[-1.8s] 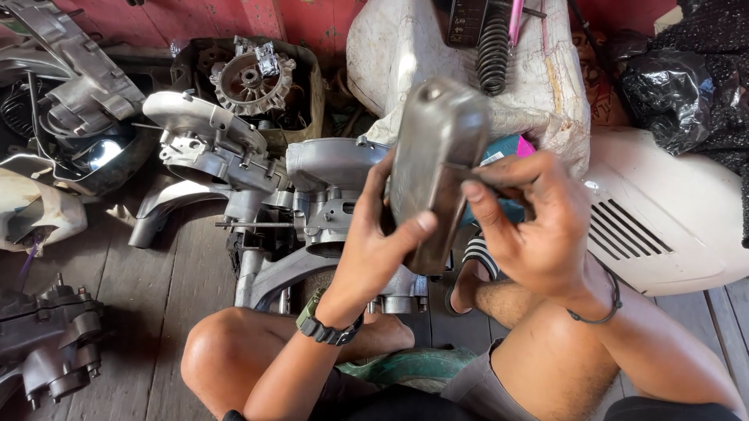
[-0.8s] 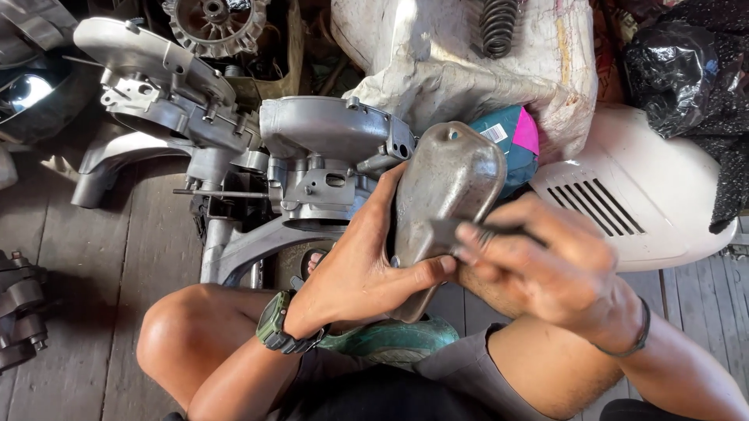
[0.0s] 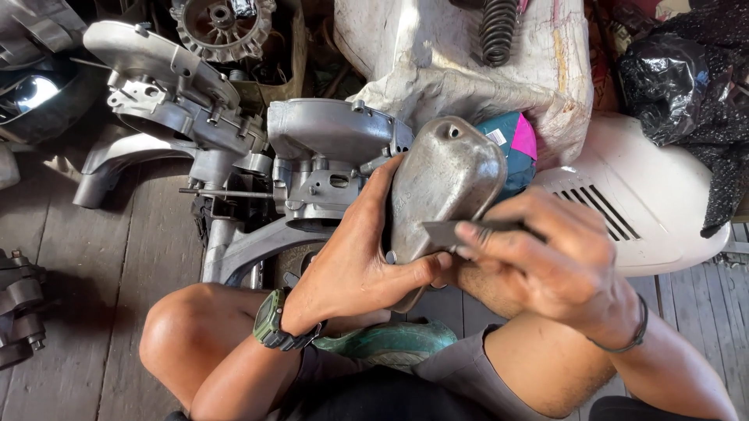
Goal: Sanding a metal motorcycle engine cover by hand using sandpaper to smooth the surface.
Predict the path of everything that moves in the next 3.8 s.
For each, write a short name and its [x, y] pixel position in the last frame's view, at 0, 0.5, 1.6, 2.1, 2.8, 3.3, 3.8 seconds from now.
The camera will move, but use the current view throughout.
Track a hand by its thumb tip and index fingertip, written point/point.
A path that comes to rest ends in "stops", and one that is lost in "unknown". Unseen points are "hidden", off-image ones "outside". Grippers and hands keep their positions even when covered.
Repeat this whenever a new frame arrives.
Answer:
right hand: [466, 244]/[464, 235] [471, 237]/[466, 228] [466, 235]/[464, 233] [444, 257]/[451, 235] [468, 226]/[466, 223] stops

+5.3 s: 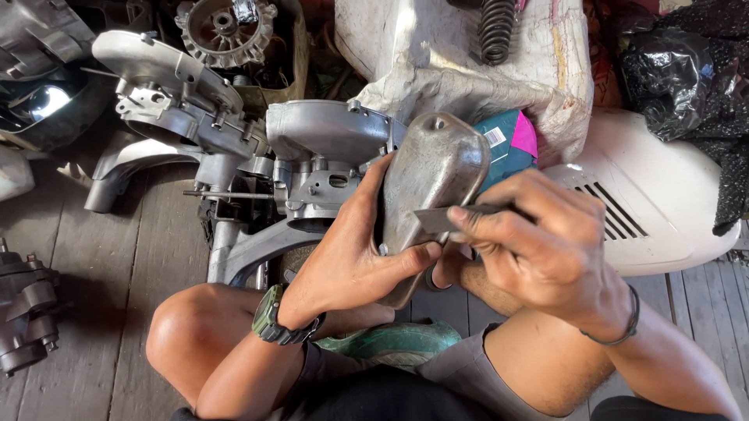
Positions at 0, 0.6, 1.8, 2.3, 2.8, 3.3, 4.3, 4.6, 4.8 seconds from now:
silver metal engine cover: [429, 194] [429, 195] [431, 196] [430, 195] [428, 195] [427, 188] [426, 180] stops
thin dark scraper blade: [453, 218] [447, 222] [453, 216] [450, 218] [445, 224] [449, 222] [459, 210] [473, 198] [463, 204]
left hand: [428, 254]/[413, 158] [430, 258]/[411, 157] [431, 258]/[411, 159] [432, 256]/[410, 155] [430, 258]/[404, 156] [432, 253]/[399, 147] [431, 242]/[380, 135] [434, 247]/[387, 137] [434, 247]/[389, 138]
right hand: [462, 219]/[454, 220] [454, 224]/[455, 229] [459, 218]/[453, 217] [466, 228]/[455, 216] [449, 236]/[448, 225] [451, 223]/[460, 228] [462, 209]/[464, 213] [487, 206]/[481, 200] [467, 206]/[467, 204]

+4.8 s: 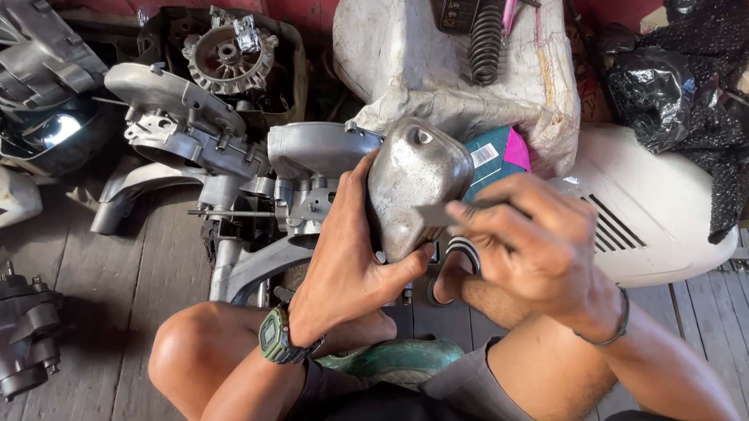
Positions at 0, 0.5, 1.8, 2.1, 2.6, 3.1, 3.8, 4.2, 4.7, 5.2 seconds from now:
silver metal engine cover: [415, 191] [414, 191] [416, 197] [419, 201] [420, 209] [411, 210] [377, 182] [411, 187] [430, 202] [456, 216]
thin dark scraper blade: [451, 213] [453, 212] [459, 206] [451, 217] [441, 227] [463, 196] [420, 171] [434, 161] [441, 158] [463, 140]
left hand: [425, 253]/[380, 153] [424, 252]/[375, 153] [423, 260]/[392, 162] [424, 262]/[393, 165] [424, 266]/[402, 171] [420, 251]/[394, 166] [409, 212]/[340, 167] [416, 214]/[326, 131] [384, 196]/[373, 207] [434, 267]/[443, 233]
right hand: [456, 214]/[454, 212] [462, 213]/[458, 213] [464, 210]/[467, 207] [452, 222]/[454, 221] [458, 240]/[441, 227] [460, 205]/[470, 205] [418, 174]/[422, 170] [430, 165]/[440, 158] [440, 161]/[450, 153] [459, 138]/[473, 132]

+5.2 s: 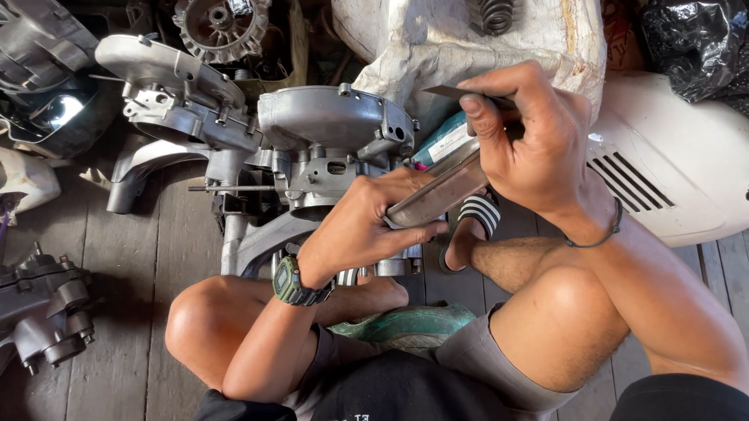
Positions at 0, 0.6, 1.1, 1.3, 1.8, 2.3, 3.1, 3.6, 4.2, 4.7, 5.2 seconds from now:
silver metal engine cover: [456, 182] [403, 111] [395, 112] [399, 114] [400, 110] [406, 120] [420, 131] [421, 131] [426, 131] [414, 134] [417, 129]
thin dark scraper blade: [461, 96] [440, 144] [423, 167] [429, 168] [430, 171] [426, 181] [414, 190] [419, 187] [425, 189] [463, 145] [451, 146]
left hand: [435, 238]/[444, 201] [406, 190]/[405, 179] [404, 191]/[395, 193] [407, 194]/[398, 193] [401, 198]/[397, 189] [408, 208]/[398, 205] [349, 192]/[392, 203] [349, 184]/[388, 202] [344, 180]/[377, 195] [384, 187]/[387, 186] [396, 201]/[401, 196]
right hand: [457, 95]/[473, 86] [441, 153]/[449, 122] [422, 179]/[424, 164] [433, 175]/[429, 162] [432, 176]/[428, 157] [419, 192]/[427, 179] [409, 207]/[420, 192] [408, 197]/[426, 193] [416, 196]/[430, 182] [457, 154]/[476, 129] [447, 157]/[462, 141]

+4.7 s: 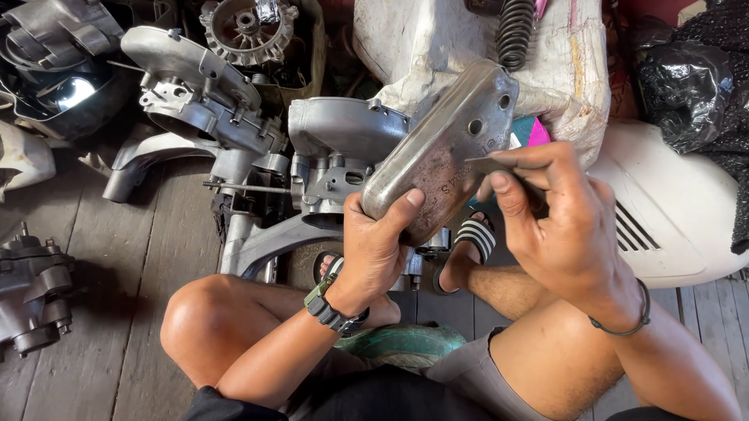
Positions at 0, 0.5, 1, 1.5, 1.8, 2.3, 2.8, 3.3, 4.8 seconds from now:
thin dark scraper blade: [495, 167] [483, 167] [487, 168] [477, 181] [474, 183] [480, 180] [471, 191] [476, 186] [477, 187]
left hand: [410, 199]/[412, 198] [421, 214]/[425, 210] [427, 218]/[432, 209] [429, 224]/[432, 207] [426, 224]/[428, 205] [421, 227]/[421, 203] stops
right hand: [487, 175]/[510, 154] [478, 177]/[495, 163] [478, 177]/[499, 170] [469, 192]/[490, 178] [463, 192]/[486, 183] [466, 188]/[490, 181] [460, 202]/[482, 194] [465, 198]/[488, 189] [465, 199]/[492, 192]

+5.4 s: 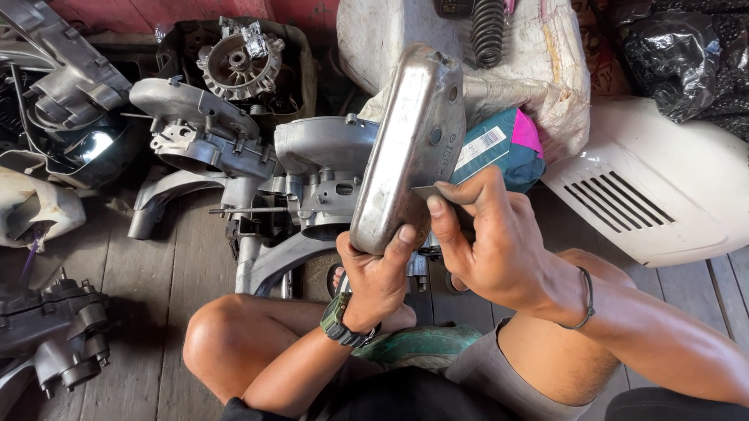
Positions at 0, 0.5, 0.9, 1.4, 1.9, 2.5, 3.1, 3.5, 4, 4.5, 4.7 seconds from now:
silver metal engine cover: [411, 152] [414, 176] [417, 181] [419, 186] [424, 196] [439, 192] [442, 185] [446, 177] [478, 156] [449, 132] [445, 133]
thin dark scraper blade: [441, 193] [445, 187] [445, 191] [445, 194] [451, 194] [472, 188] [480, 186] [488, 179] [514, 156] [500, 147] [490, 156]
left hand: [405, 235]/[405, 219] [382, 231]/[359, 220] [388, 226]/[389, 226] [397, 223]/[399, 218] [419, 206]/[397, 223] [434, 200]/[413, 213] [437, 200]/[412, 213] [436, 201]/[413, 225] [435, 203]/[455, 193] [415, 150]/[441, 153] [407, 148]/[440, 145]
right hand: [431, 203]/[452, 195] [438, 188]/[454, 175] [441, 191]/[446, 179] [446, 196]/[444, 183] [445, 194]/[448, 183] [464, 190]/[473, 181] [466, 181]/[474, 178] [475, 175]/[482, 172] [497, 145]/[501, 142] [495, 143]/[491, 141] [486, 154]/[483, 147]

